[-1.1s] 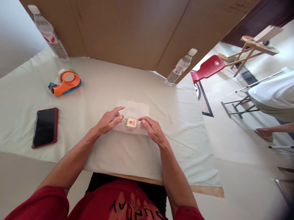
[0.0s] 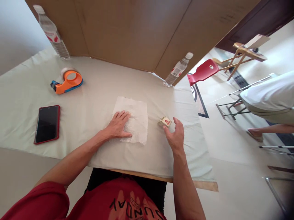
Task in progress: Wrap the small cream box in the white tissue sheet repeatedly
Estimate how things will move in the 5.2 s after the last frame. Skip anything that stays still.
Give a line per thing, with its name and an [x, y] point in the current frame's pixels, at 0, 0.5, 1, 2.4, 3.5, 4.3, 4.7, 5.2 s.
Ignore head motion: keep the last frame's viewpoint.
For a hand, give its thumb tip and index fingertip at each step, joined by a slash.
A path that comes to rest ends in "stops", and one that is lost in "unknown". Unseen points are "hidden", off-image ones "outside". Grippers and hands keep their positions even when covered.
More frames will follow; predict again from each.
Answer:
small cream box: [165, 122] [164, 123] [164, 123] [164, 123] [130, 121] [131, 123] [133, 126] [133, 127]
white tissue sheet: [131, 120] [131, 120] [131, 120] [131, 120] [130, 112] [132, 113] [132, 112] [134, 111]
left hand: [131, 135]/[130, 115] [130, 133]/[129, 115] [129, 132]/[129, 115] [127, 128]/[129, 111] [128, 120]/[127, 123] [129, 122]/[128, 123] stops
right hand: [164, 126]/[172, 117] [134, 136]/[134, 122] [160, 124]/[167, 114] [136, 132]/[138, 120] [134, 119]/[134, 121] [135, 120]/[135, 122] stops

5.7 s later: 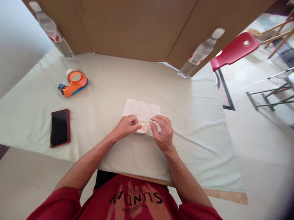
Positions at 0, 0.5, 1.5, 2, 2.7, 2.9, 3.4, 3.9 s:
small cream box: [142, 128] [136, 128] hidden hidden [142, 129] [142, 128] [144, 130] [144, 130]
white tissue sheet: [142, 116] [141, 117] [143, 115] [145, 116] [149, 119] stops
left hand: [140, 125]/[138, 127] [132, 127]/[131, 124] [128, 127]/[126, 127] [137, 123]/[133, 123] [139, 128]/[140, 127] [140, 129]/[142, 129] stops
right hand: [152, 123]/[149, 120] [140, 134]/[135, 129] [135, 132]/[135, 129] [136, 131]/[134, 119] [163, 131]/[161, 124] [160, 132]/[163, 127] [153, 131]/[159, 119] [152, 130]/[157, 118]

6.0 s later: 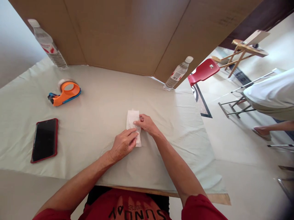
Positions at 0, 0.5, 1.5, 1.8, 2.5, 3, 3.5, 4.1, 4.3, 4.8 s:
small cream box: [137, 140] [136, 139] [133, 142] [134, 129] [133, 126] [131, 128] stops
white tissue sheet: [134, 126] [135, 128] [133, 141] [135, 127] [133, 124] [131, 125] [132, 126] [132, 127] [131, 127] [131, 129]
left hand: [134, 138]/[139, 135] [133, 137]/[135, 132] [126, 143]/[132, 136] [132, 126]/[129, 127] [135, 126]/[133, 116] [131, 126]/[127, 114] [132, 126]/[128, 115] [132, 126]/[130, 116] [132, 126]/[130, 117] [131, 127]/[132, 123]
right hand: [133, 122]/[135, 119] [135, 124]/[134, 124] [139, 144]/[132, 140] [137, 126]/[137, 125] [135, 127]/[134, 120] [132, 129]/[133, 120] [132, 129]/[134, 117] [132, 128]/[133, 116] [132, 128]/[133, 118] [132, 127]/[132, 126]

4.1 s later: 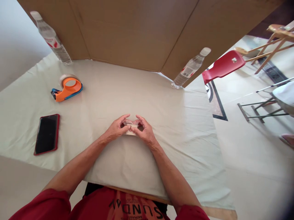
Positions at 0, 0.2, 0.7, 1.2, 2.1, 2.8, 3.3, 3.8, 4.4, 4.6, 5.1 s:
left hand: [131, 127]/[130, 115] [131, 126]/[131, 116] [131, 127]/[132, 123] [131, 126]/[132, 126] [128, 127]/[130, 122] [128, 126]/[129, 122] [127, 127]/[129, 122] [127, 127]/[129, 122] [126, 127]/[131, 119] [126, 127]/[130, 121] [125, 125]/[128, 113]
right hand: [131, 128]/[134, 116] [131, 128]/[133, 117] [131, 127]/[131, 126] [126, 135]/[130, 125] [126, 131]/[128, 125] [128, 131]/[129, 125] [128, 133]/[131, 122] [130, 132]/[134, 120] [132, 130]/[133, 122] [131, 131]/[131, 123] [135, 128]/[140, 117]

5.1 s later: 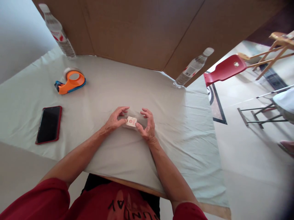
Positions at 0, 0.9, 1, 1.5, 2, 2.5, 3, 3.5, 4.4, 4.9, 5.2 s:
small cream box: [131, 122] [131, 122] [131, 122] [131, 122] [131, 122] [132, 123] [128, 128] stops
white tissue sheet: [131, 122] [131, 122] [131, 122] [131, 122] [131, 122] [133, 122] [134, 118] [135, 117] [136, 116] [135, 115] [133, 119]
left hand: [126, 120]/[130, 108] [123, 112]/[127, 108] [122, 113]/[125, 107] [122, 115]/[124, 108] [127, 120]/[126, 106] [130, 123]/[129, 118] [124, 116]/[124, 118] [127, 119]/[132, 112] [121, 116]/[119, 118] [129, 123]/[132, 114] [124, 120]/[120, 127]
right hand: [137, 123]/[141, 113] [145, 116]/[141, 113] [144, 121]/[143, 115] [189, 175]/[197, 168] [141, 124]/[143, 115] [135, 116]/[136, 118] [143, 103]/[143, 106] [132, 113]/[137, 111] [148, 112]/[149, 114] [140, 114]/[137, 114] [137, 135]/[136, 139]

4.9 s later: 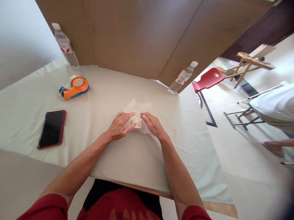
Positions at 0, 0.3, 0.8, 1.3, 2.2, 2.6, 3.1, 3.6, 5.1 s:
small cream box: [137, 125] [137, 125] [135, 125] [177, 132] [174, 130] [165, 127] [135, 124] [134, 126] [135, 133]
white tissue sheet: [138, 117] [137, 120] [133, 126] [133, 126] [133, 126] [133, 126] [133, 126] [133, 126] [136, 122]
left hand: [133, 124]/[136, 116] [128, 121]/[124, 129] [133, 139]/[135, 119] [134, 140]/[135, 121] [129, 127]/[128, 114] [126, 132]/[129, 118] [126, 133]/[130, 117] [125, 133]/[128, 117] [133, 128]/[130, 130]
right hand: [143, 115]/[139, 116] [142, 134]/[140, 139] [135, 130]/[135, 120] [176, 131]/[182, 124] [165, 127]/[173, 117] [163, 129]/[165, 119] [136, 129]/[130, 118] [137, 132]/[132, 118] [141, 128]/[140, 126]

